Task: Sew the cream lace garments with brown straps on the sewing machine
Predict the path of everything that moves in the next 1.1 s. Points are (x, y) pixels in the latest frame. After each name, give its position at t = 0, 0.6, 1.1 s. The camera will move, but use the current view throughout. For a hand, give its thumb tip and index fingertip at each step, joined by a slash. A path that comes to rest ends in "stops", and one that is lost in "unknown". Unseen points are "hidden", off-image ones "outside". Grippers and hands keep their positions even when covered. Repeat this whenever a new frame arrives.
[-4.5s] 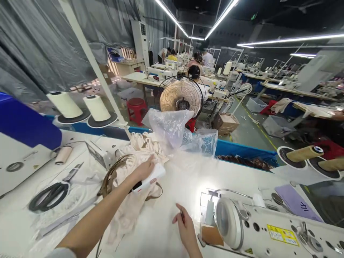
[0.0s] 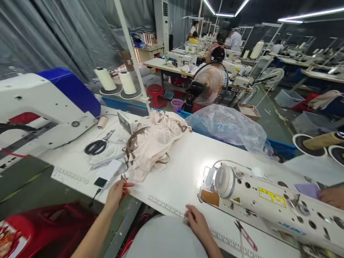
small dark thread snips: (124, 180) (125, 169) hidden
left hand: (125, 174)/(126, 178) (123, 172)/(122, 173) (149, 129)/(146, 125)
right hand: (187, 212)/(183, 207) (190, 212)/(187, 212) (186, 199)/(184, 199)

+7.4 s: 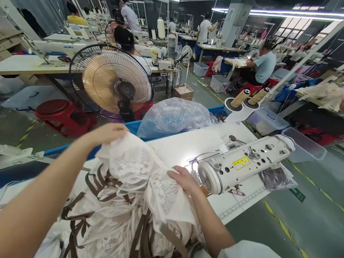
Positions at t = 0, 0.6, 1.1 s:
cream lace garment with brown straps: (148, 179) (145, 166) (143, 166)
left hand: (126, 132)/(126, 134) (109, 187)/(114, 181) (169, 178)/(166, 166)
right hand: (166, 173)/(168, 177) (165, 169)/(163, 169) (161, 173)/(159, 176)

